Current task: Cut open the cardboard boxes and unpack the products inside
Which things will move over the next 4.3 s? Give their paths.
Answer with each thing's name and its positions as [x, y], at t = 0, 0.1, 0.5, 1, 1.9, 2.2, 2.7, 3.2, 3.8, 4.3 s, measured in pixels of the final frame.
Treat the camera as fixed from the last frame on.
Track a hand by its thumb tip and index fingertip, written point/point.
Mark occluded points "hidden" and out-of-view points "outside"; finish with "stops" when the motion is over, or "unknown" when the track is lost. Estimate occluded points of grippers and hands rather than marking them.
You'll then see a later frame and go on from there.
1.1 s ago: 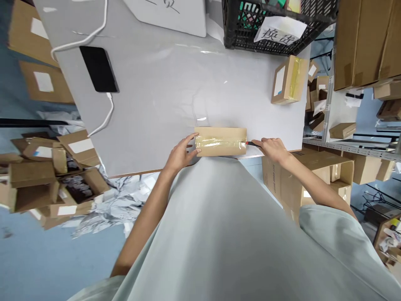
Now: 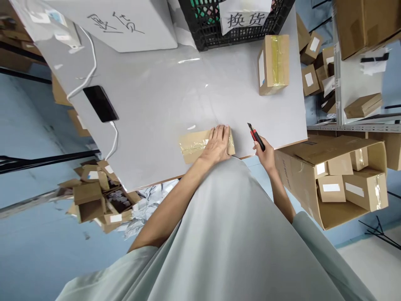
long taped cardboard box: [204, 145] [202, 143] [205, 132] [199, 136] [199, 138] [200, 138] [199, 139] [197, 139] [197, 136] [196, 135]
red and black utility knife: [257, 138] [257, 138] [236, 137] [209, 147] [187, 155] [182, 154] [182, 158] [207, 167] [223, 136] [218, 130]
left hand: [230, 155]/[230, 124] [228, 153]/[226, 121] [208, 158]/[176, 121] [175, 136]/[176, 131] [178, 136]/[178, 133] [177, 136]/[178, 133] [174, 138]/[177, 135] [174, 138]/[177, 129] [221, 147]/[219, 128] [220, 147]/[219, 126]
right hand: [255, 140]/[253, 135] [255, 140]/[252, 136] [231, 142]/[232, 136] [204, 154]/[211, 140] [193, 164]/[189, 148] [192, 168]/[186, 148] [197, 176]/[189, 156] [211, 179]/[210, 160] [227, 149]/[226, 130] [224, 144]/[219, 124]

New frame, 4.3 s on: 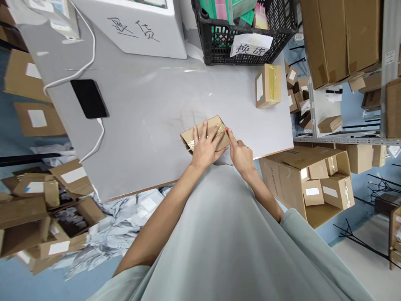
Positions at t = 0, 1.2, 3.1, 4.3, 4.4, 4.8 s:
long taped cardboard box: [206, 136] [208, 137] [196, 142] [195, 142] [194, 142] [194, 135]
red and black utility knife: [228, 132] [235, 144] [243, 149] stops
right hand: [232, 145]/[229, 127] [241, 159]/[236, 140] [194, 156]/[190, 144] [216, 150]/[217, 145] [215, 149]/[216, 143] [211, 119]/[207, 116]

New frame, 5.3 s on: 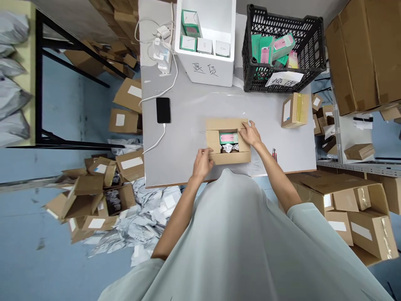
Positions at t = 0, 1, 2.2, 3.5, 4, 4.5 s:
green and pink product box: [229, 138] [229, 138] [229, 137] [177, 134] [187, 135] [190, 135]
left hand: [214, 160]/[214, 151] [197, 151]/[196, 143] [226, 143]/[220, 134] [181, 144]/[167, 136] [185, 145]/[177, 139] [208, 149]/[208, 146]
right hand: [238, 129]/[242, 123] [257, 146]/[257, 140] [236, 138]/[240, 137] [182, 124]/[183, 123] [185, 117]/[185, 113] [255, 143]/[256, 144]

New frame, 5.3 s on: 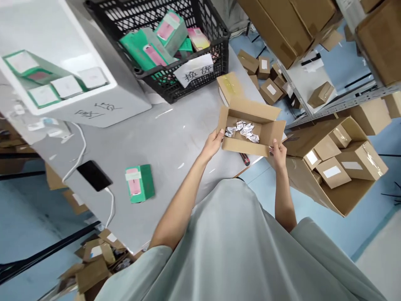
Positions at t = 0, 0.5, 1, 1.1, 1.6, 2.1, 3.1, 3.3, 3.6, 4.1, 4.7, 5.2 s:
green and pink product box: [140, 183] [140, 183] [140, 182] [141, 180] [161, 181] [176, 188] [170, 182] [170, 184] [169, 184] [171, 175] [179, 169] [183, 175]
left hand: [224, 129]/[226, 128] [203, 149]/[200, 143] [144, 197]/[120, 201] [147, 194]/[123, 197] [152, 202]/[147, 194] [136, 206]/[133, 185] [124, 185]/[136, 172] [130, 185]/[140, 175] [131, 183]/[138, 175] [137, 178]/[131, 167] [176, 199]/[174, 184] [184, 202]/[175, 190]
right hand: [274, 139]/[270, 142] [271, 139]/[280, 132] [161, 175]/[162, 164] [146, 186]/[148, 175] [164, 184]/[162, 169] [183, 199]/[180, 179] [175, 197]/[178, 203] [175, 201]/[177, 193] [171, 203]/[174, 191] [175, 202]/[179, 181] [177, 195]/[182, 171] [159, 172]/[166, 161]

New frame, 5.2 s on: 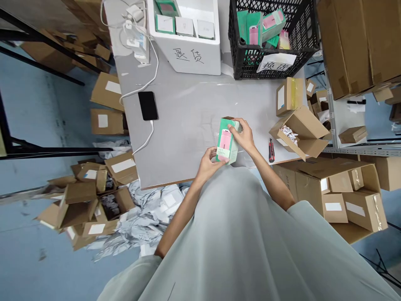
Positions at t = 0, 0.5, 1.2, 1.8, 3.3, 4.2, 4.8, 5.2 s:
green and pink product box: [227, 140] [229, 147] [228, 144] [231, 143] [229, 143] [235, 146] [232, 143] [232, 143]
left hand: [228, 159]/[219, 148] [225, 164]/[224, 155] [229, 162]/[219, 151] [225, 161]/[224, 153] [232, 161]/[222, 152] [229, 163]/[229, 156] [227, 158]/[224, 150] [227, 159]/[223, 149]
right hand: [227, 124]/[230, 120] [231, 127]/[227, 124] [228, 126]/[230, 120] [233, 124]/[232, 126] [226, 130]/[232, 119] [237, 126]/[235, 125] [234, 129]/[235, 122] [233, 129]/[233, 120]

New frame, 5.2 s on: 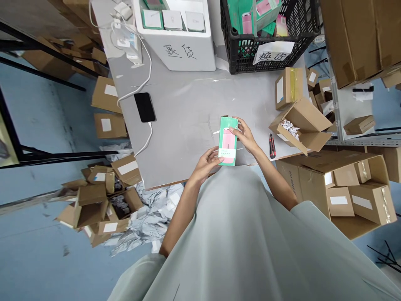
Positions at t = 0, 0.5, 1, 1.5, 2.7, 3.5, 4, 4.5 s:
green and pink product box: [228, 141] [222, 135] [211, 123] [217, 97] [187, 46] [292, 8] [288, 31] [288, 31]
left hand: [224, 157]/[221, 147] [221, 149]/[212, 138] [206, 128]/[200, 120] [213, 93]/[208, 89] [175, 36]/[172, 33] outside [267, 120]/[261, 119] [287, 118]/[280, 118]
right hand: [229, 127]/[230, 117] [219, 133]/[225, 115] [215, 134]/[215, 122] [222, 103]/[223, 94] [187, 48]/[193, 42] [325, 2]/[318, 14] [306, 114]/[298, 114] [318, 143]/[310, 146]

